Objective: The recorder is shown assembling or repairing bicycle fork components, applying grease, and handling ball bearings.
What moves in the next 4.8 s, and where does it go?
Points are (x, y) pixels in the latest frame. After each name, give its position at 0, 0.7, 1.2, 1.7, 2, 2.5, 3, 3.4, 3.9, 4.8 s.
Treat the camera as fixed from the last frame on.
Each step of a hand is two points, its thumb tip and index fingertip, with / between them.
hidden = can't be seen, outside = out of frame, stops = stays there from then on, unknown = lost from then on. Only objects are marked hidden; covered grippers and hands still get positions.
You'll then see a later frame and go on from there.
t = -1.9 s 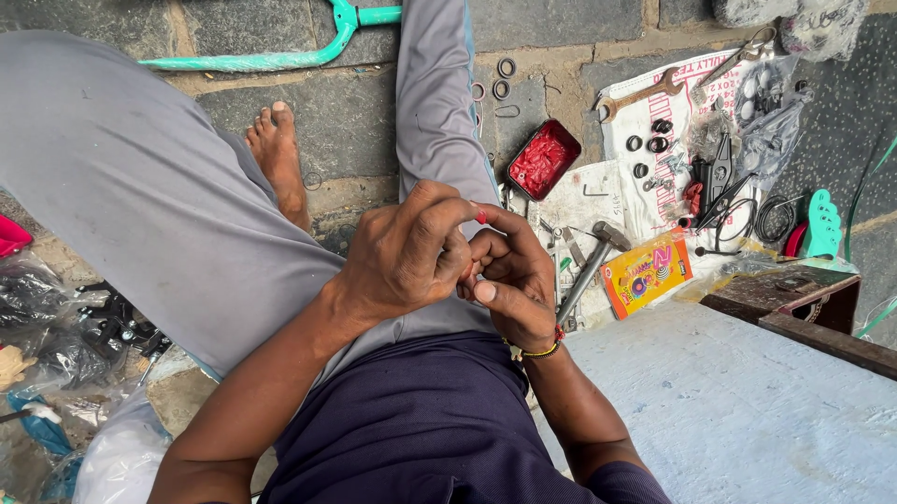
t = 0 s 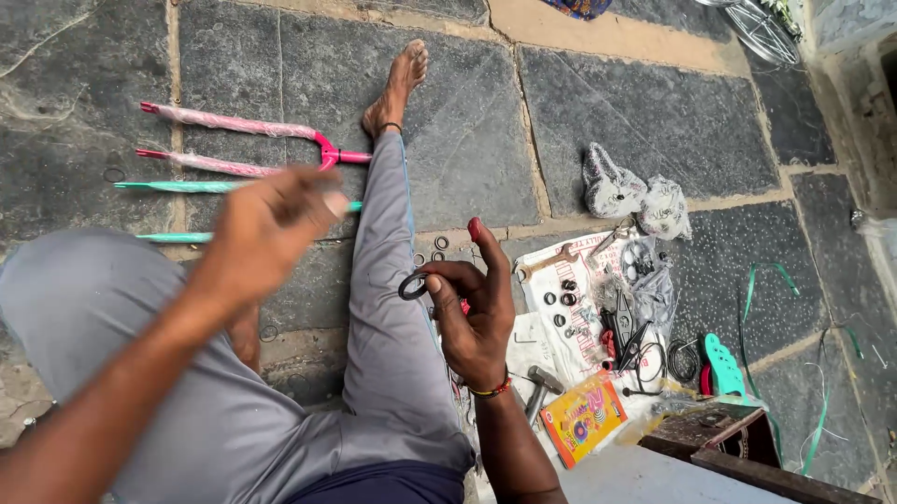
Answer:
black metal bearing ring: (413, 286) (411, 297) (401, 304) (410, 305) (412, 312) (417, 316) (415, 318) (417, 317) (416, 321) (434, 308)
left hand: (327, 197)/(317, 162) (389, 293)/(404, 276) (395, 315)/(396, 287) (395, 319)/(397, 297) (402, 323)/(400, 292) (404, 327)/(406, 303) (408, 326)/(407, 298) (409, 329)/(409, 304) (414, 337)/(408, 303) (428, 322)/(427, 295)
right hand: (430, 282)/(476, 227) (442, 411)/(435, 305) (383, 411)/(418, 330) (391, 385)/(432, 308) (394, 401)/(434, 319) (387, 389)/(430, 314) (388, 393)/(437, 330) (388, 406)/(433, 329) (394, 387)/(439, 333) (400, 380)/(446, 310)

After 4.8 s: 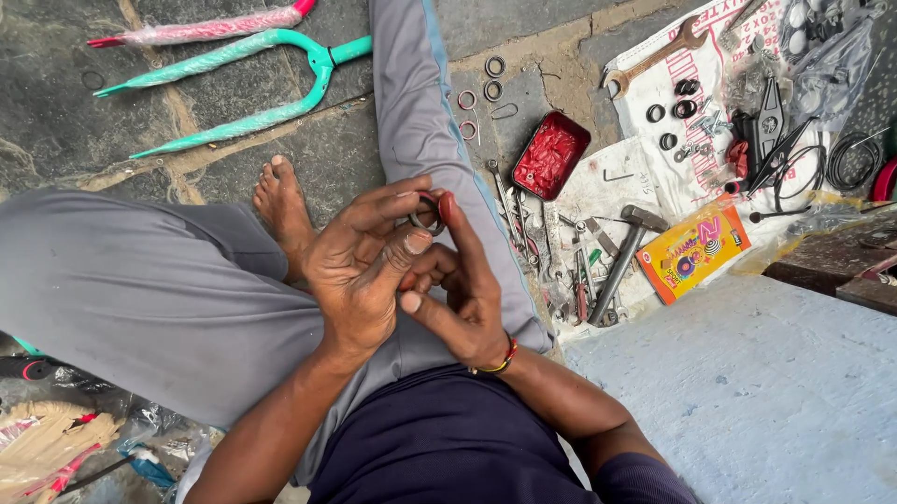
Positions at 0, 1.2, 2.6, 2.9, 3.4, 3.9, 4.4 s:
black metal bearing ring: (426, 213) (368, 107) (420, 252) (409, 243) (419, 250) (425, 253) (407, 238)
left hand: (422, 233)/(412, 198) (360, 117)/(349, 96) (403, 268)/(401, 227) (399, 267)/(392, 228) (415, 272)/(407, 229) (413, 276)/(406, 231) (390, 257)/(386, 227)
right hand: (409, 296)/(454, 199) (547, 179)/(546, 162) (446, 375)/(460, 256) (437, 383)/(450, 261) (419, 358)/(449, 246) (424, 340)/(468, 246) (399, 342)/(429, 245)

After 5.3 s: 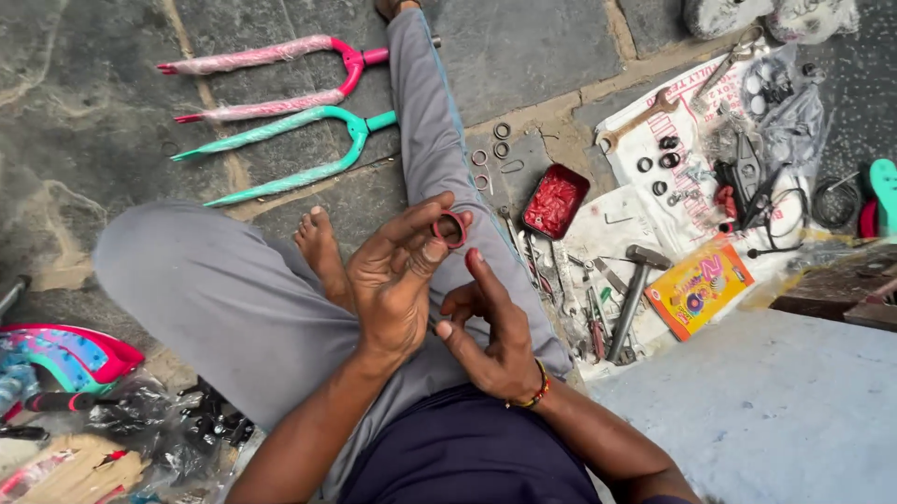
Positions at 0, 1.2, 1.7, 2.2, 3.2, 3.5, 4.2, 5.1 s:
black metal bearing ring: (448, 230) (469, 233) (586, 84) (479, 137) (470, 146) stops
black metal bearing ring: (500, 150) (500, 150) (500, 150) (500, 150) (498, 128) (405, 263) (447, 292) (431, 281)
black metal bearing ring: (502, 130) (502, 130) (502, 130) (502, 130) (499, 122) (405, 267) (445, 294) (414, 295)
left hand: (437, 242)/(434, 209) (455, 240)/(442, 186) (266, 135)/(278, 112) (264, 105)/(272, 102) (365, 93)/(376, 98) (427, 174)/(442, 163) (470, 203)/(486, 201) (429, 176)/(456, 181)
right hand: (446, 327)/(476, 251) (488, 249)/(539, 142) (563, 99)/(613, 54) (483, 149)/(500, 112) (508, 103)/(542, 65) (478, 209)/(501, 129) (507, 205)/(522, 144) (548, 218)/(537, 196)

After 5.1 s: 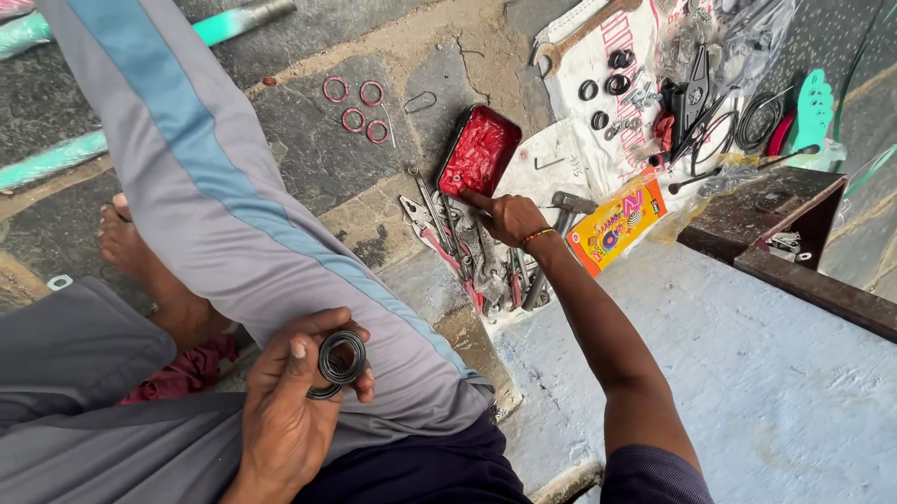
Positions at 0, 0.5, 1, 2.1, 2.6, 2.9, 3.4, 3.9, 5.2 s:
black metal bearing ring: (342, 356) (336, 332) (416, 359) (429, 419) (437, 421) (421, 410) (428, 425) (423, 412) (442, 445)
black metal bearing ring: (324, 386) (310, 358) (372, 363) (369, 393) (374, 389) (366, 385) (369, 386) (359, 377) (379, 384)
left hand: (299, 342)/(345, 319) (318, 372)/(330, 332) (387, 474)/(399, 426) outside outside/(427, 486) outside/(410, 489) outside/(413, 482) (410, 495)/(408, 471) outside/(432, 449)
right hand: (477, 215)/(463, 187) (485, 219)/(485, 198) (606, 492)/(521, 408) outside outside outside/(493, 456) outside outside outside

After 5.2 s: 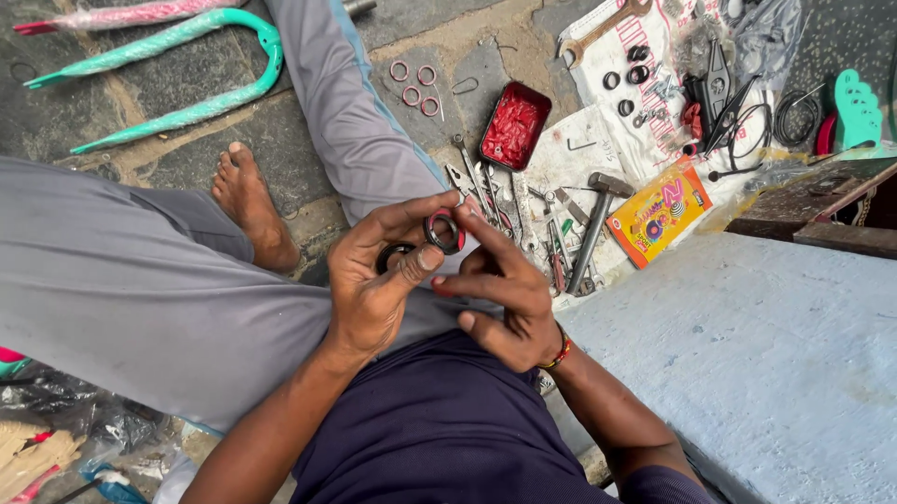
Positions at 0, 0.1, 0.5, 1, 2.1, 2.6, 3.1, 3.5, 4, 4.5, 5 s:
black metal bearing ring: (444, 231) (440, 217) (449, 214) (440, 215) (438, 214) (451, 213) (462, 86) (434, 63) (442, 83) stops
black metal bearing ring: (395, 259) (390, 246) (392, 243) (388, 243) (389, 242) (338, 179) (292, 122) (293, 108) (399, 153) (408, 207) (416, 213)
left hand: (437, 247)/(435, 198) (436, 243)/(431, 199) (432, 227)/(434, 208) (433, 229)/(430, 193) (429, 230)/(427, 211) (433, 212)/(416, 149) (283, 122)/(288, 98) (266, 110)/(295, 106) (387, 167)/(381, 118) (392, 225)/(394, 169) (407, 231)/(397, 204)
right hand: (471, 314)/(446, 277) (469, 332)/(443, 301) (464, 317)/(466, 291) (480, 331)/(478, 282) (462, 326)/(447, 300) (447, 243)/(480, 147) (467, 87)/(476, 26) (440, 68)/(441, 14) (539, 231)/(522, 107) (543, 335)/(517, 197) (457, 341)/(440, 200)

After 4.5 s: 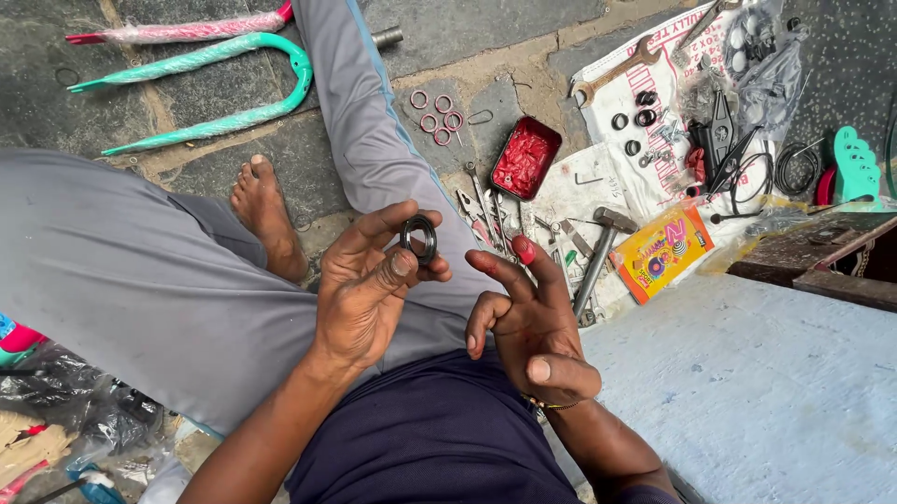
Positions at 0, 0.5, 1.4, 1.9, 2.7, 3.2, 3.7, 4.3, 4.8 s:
black metal bearing ring: (418, 239) (425, 246) (433, 247) (435, 243) (438, 243) (430, 241) (428, 232) (434, 230) (423, 233)
left hand: (402, 255)/(408, 204) (416, 261)/(408, 236) (420, 264)/(417, 218) (424, 260)/(421, 228) (427, 258)/(421, 237) (428, 267)/(420, 222) (420, 252)/(414, 220) (428, 257)/(417, 211) (420, 253)/(412, 211)
right hand: (536, 369)/(519, 237) (454, 369)/(448, 234) (445, 338)/(465, 252) (437, 342)/(449, 237) (426, 328)/(453, 230) (436, 338)/(451, 245) (424, 324)/(454, 239) (452, 339)/(457, 234) (440, 317)/(456, 242)

